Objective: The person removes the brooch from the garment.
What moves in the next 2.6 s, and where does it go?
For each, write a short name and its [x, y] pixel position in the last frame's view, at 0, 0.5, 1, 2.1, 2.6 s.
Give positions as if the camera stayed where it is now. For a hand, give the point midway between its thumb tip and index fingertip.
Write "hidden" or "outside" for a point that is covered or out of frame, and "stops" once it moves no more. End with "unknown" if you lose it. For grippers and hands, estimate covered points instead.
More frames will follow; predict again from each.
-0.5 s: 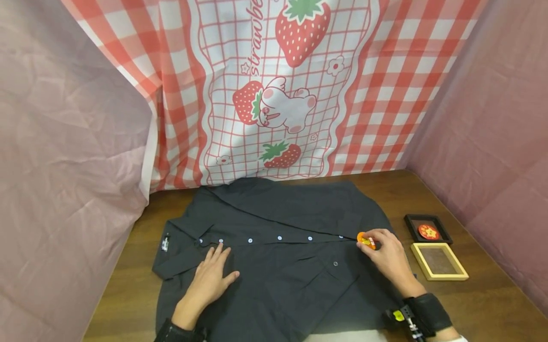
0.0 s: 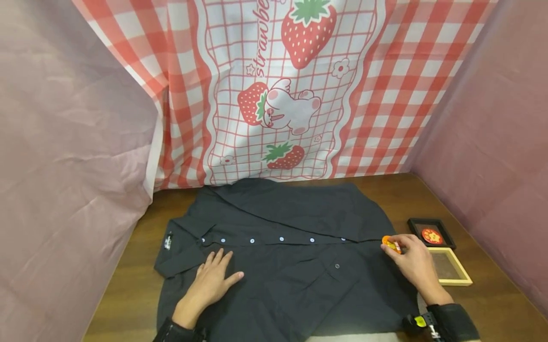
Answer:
round orange brooch: [391, 244] [413, 246] [427, 248] [437, 261] [436, 261]
right hand: [389, 242] [411, 244] [423, 246] [436, 261] [437, 264]

